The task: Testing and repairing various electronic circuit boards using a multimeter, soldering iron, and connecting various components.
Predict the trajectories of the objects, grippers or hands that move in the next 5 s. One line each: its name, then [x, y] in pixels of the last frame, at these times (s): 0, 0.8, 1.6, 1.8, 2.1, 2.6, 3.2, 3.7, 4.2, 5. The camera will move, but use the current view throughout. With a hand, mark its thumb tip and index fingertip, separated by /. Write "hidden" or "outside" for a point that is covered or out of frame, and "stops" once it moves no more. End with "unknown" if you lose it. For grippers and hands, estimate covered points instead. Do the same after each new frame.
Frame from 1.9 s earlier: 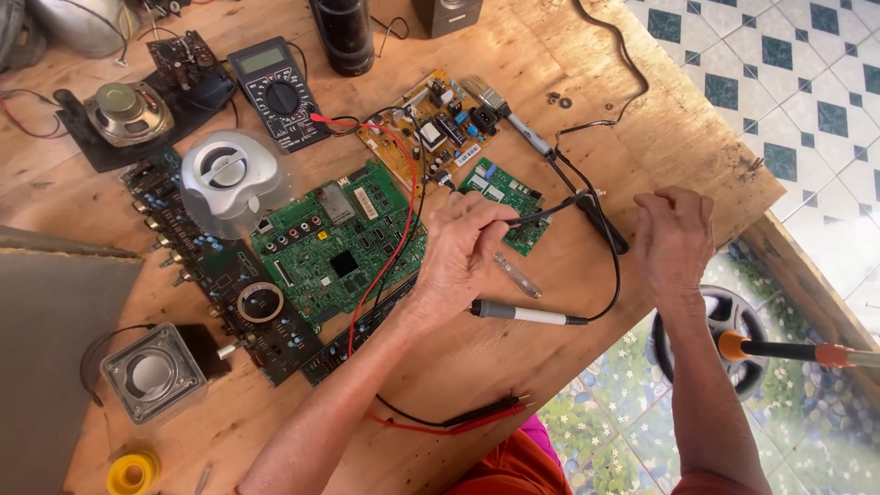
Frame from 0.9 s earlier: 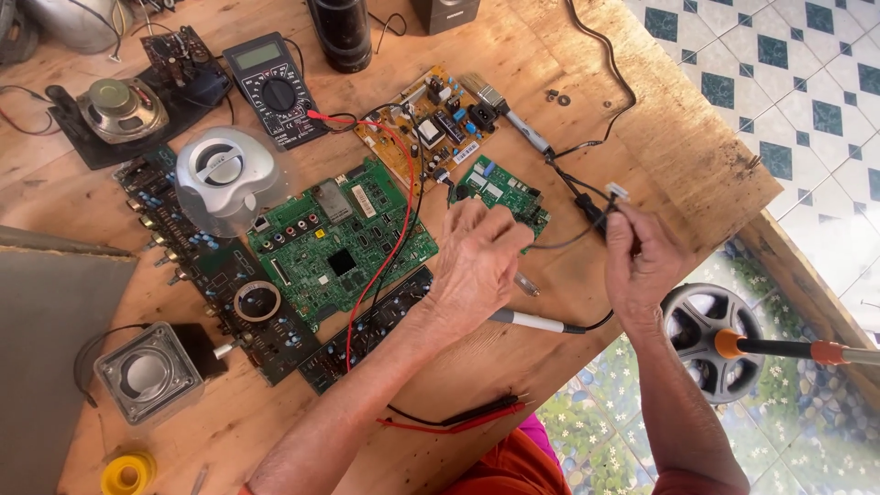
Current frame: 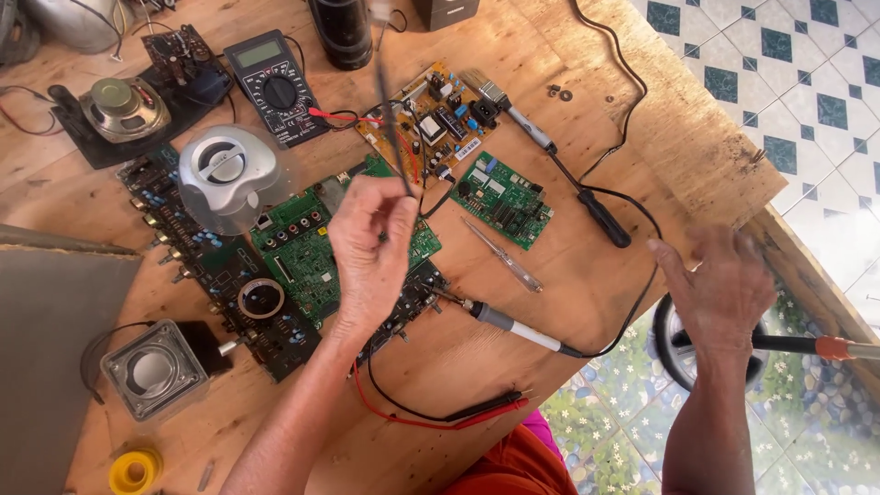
black cable with white connector: [399, 158] [568, 234] [504, 255] [502, 256] [505, 257] [506, 255] [514, 261] [511, 260] [502, 252] [522, 269]
red and black multimeter probes: [485, 411] [485, 411] [485, 411] [485, 426] [467, 453] [441, 461] outside outside outside outside
grey and white soldering iron: [509, 325] [518, 327] [492, 377] stops
left hand: [410, 198]/[419, 197] [471, 308]/[490, 300] [453, 425]/[462, 410] [434, 434]/[441, 427] [427, 444]/[430, 441] [377, 458]/[404, 451] [254, 491]/[275, 454] outside/[270, 457] unknown
right hand: [652, 243]/[682, 246] [586, 222]/[553, 224] [448, 302]/[437, 276] [442, 306]/[447, 298] [436, 306]/[432, 287] [437, 297]/[448, 294] [430, 291]/[427, 276] [435, 282]/[425, 272] [428, 286]/[420, 269] [444, 312]/[419, 290]

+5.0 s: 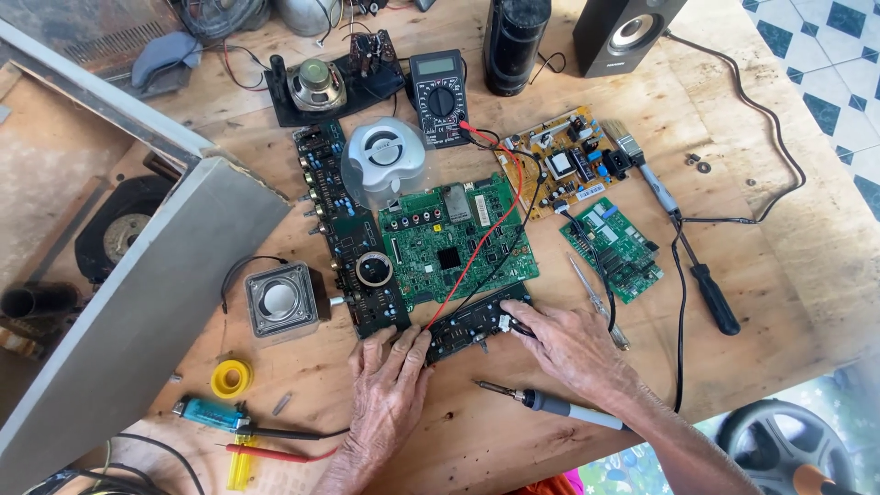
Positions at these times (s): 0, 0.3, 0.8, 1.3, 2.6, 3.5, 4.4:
black cable with white connector: [612, 316] [610, 318] [605, 323] [601, 315] [532, 254] [584, 301] [576, 285]
red and black multimeter probes: [275, 444] [275, 444] [275, 444] [275, 444] [275, 444] [297, 429] [361, 369]
narrow black circuit board: [465, 326] [468, 329] [474, 335] [471, 334] [481, 337] [468, 338] [468, 338]
left hand: [426, 364]/[426, 333] [427, 367]/[431, 337] [429, 370]/[438, 339] [431, 372]/[437, 342] [428, 370]/[436, 345] [393, 363]/[398, 324] [293, 311]/[307, 288]
right hand: [521, 332]/[505, 305] [515, 338]/[510, 308] [523, 353]/[526, 334] [527, 330]/[513, 312] [513, 260]/[515, 249] [480, 282]/[490, 274] [514, 359]/[516, 331]

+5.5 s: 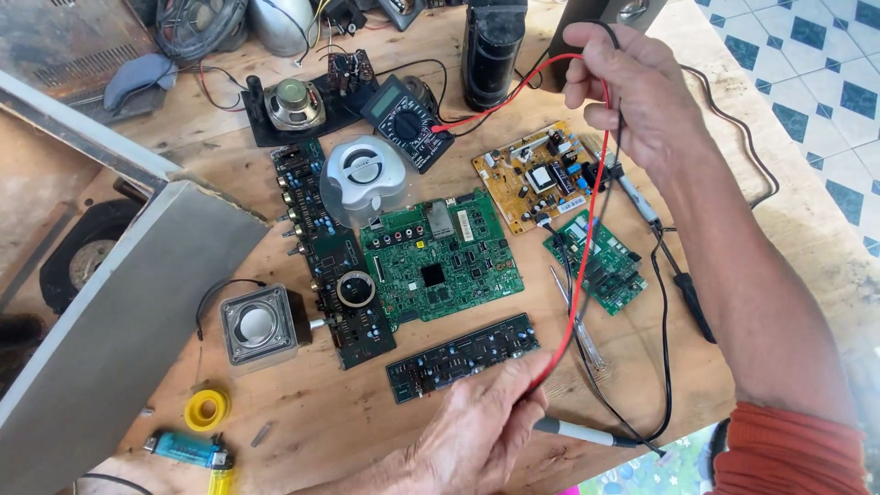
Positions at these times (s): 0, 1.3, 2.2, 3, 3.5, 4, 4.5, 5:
red and black multimeter probes: [529, 385] [644, 332] [656, 291] [793, 267] [750, 325] stops
black digital multimeter: [406, 124] [406, 124] [406, 124] [406, 124] [406, 124] [406, 124] [420, 139] [434, 111]
left hand: [531, 383]/[551, 370] [653, 326]/[670, 291] [650, 301]/[663, 273] [613, 307]/[623, 301] [531, 343]/[544, 347] [478, 425]/[487, 414] [439, 462]/[448, 437] [435, 455]/[450, 430]
right hand: [582, 50]/[567, 43] [638, 116]/[620, 115] [690, 237]/[645, 214] [766, 269]/[757, 250] [800, 327]/[745, 295] [524, 179]/[513, 167] [433, 172]/[438, 119] [433, 145]/[453, 97]

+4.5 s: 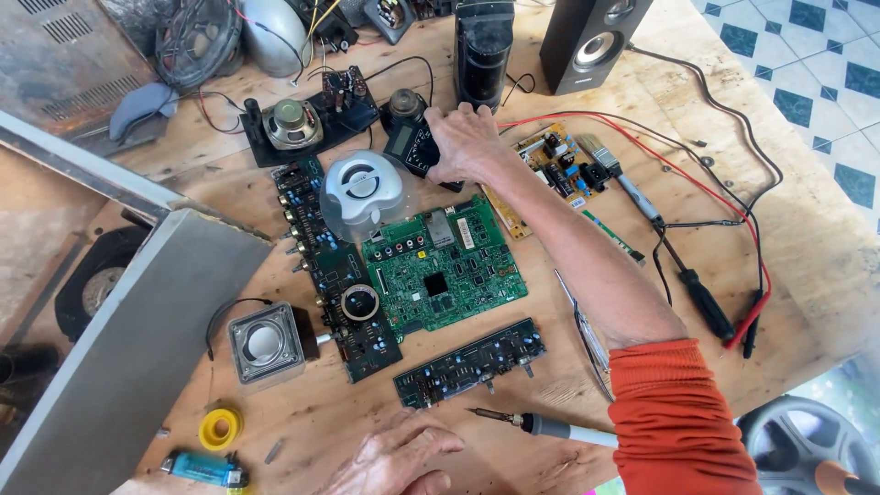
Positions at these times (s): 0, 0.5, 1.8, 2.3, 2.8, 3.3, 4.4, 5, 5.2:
black digital multimeter: [419, 147] [431, 120] [429, 117] [438, 123] stops
left hand: [452, 470]/[460, 444] [448, 463]/[462, 437] [445, 461]/[458, 439] [441, 460]/[457, 437] [447, 466]/[458, 432] [437, 444]/[445, 421] [435, 434]/[440, 415] stops
right hand: [434, 179]/[437, 126] [432, 152]/[449, 104] [416, 147]/[450, 103] [496, 133]/[501, 127] [737, 267]/[733, 270] [705, 302]/[708, 299] [592, 347]/[608, 346] [608, 351]/[614, 355] [578, 353]/[594, 355]

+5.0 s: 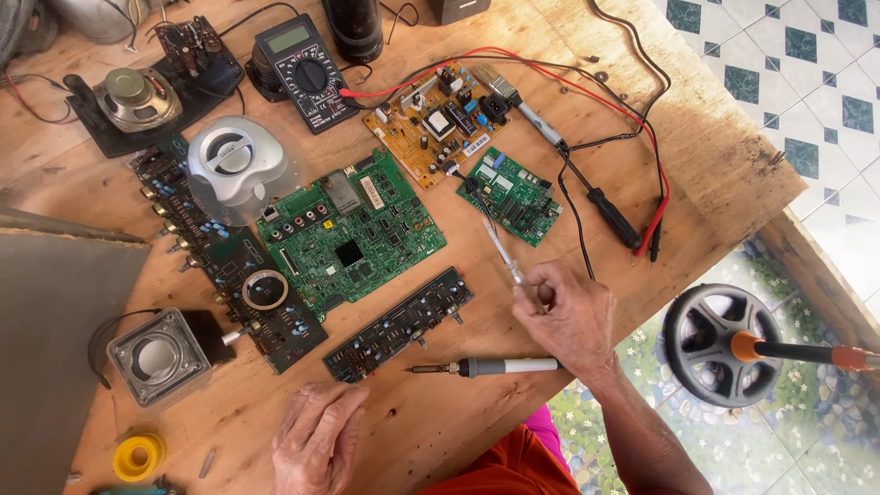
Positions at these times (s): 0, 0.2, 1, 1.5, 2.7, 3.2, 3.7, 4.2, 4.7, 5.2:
red and black multimeter probes: [652, 231] [652, 231] [656, 237] [661, 232] [717, 191] [478, 211] [293, 351] [347, 348] [364, 348] [357, 330]
clear tester screwdriver: [512, 267] [494, 273] [500, 278] stops
left hand: [361, 406]/[364, 389] [359, 408]/[364, 389] [358, 402]/[365, 387] [357, 401]/[364, 388] [354, 404]/[360, 389] [343, 406]/[343, 385] [381, 377]/[343, 318] [384, 336]/[391, 322] [376, 339]/[386, 319] [373, 314]/[386, 296]
right hand: [529, 285]/[534, 288] [503, 293]/[517, 292] [685, 248]/[650, 219] [689, 223]/[660, 213] [727, 176]/[716, 162] [544, 180]/[523, 165] [404, 317]/[380, 304] [411, 344]/[401, 338] [429, 343]/[412, 297] [410, 322]/[393, 306]

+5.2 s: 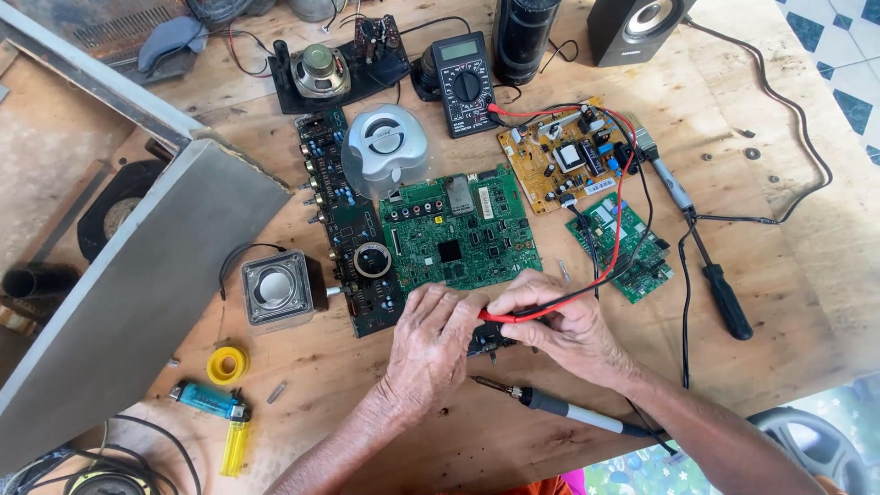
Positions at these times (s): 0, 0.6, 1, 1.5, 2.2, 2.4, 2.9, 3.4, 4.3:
black cable with white connector: [633, 406] [633, 406] [633, 406] [633, 406] [633, 406] [633, 406] [633, 406] [604, 347] [578, 289]
red and black multimeter probes: [488, 316] [498, 267] [490, 265] [423, 293] [401, 345] [412, 347] [413, 340] [410, 302] [592, 305]
clear tester screwdriver: [564, 272] [564, 272] [564, 272] [564, 272] [564, 272] [591, 324] [579, 322] [579, 322] hidden
left hand: [468, 310]/[485, 298] [497, 278]/[500, 264] [476, 260]/[481, 254] [396, 279]/[422, 266] [410, 340]/[409, 323] [424, 344]/[420, 328] [428, 336]/[422, 320] [423, 298]/[418, 289] [575, 311]/[560, 310]
right hand: [503, 329]/[492, 309] [514, 280]/[503, 256] [674, 128]/[668, 119] [631, 181]/[613, 177] [634, 336]/[601, 329] [627, 351]/[597, 335] [624, 336]/[603, 328] [614, 404]/[623, 392] [513, 359]/[525, 341]

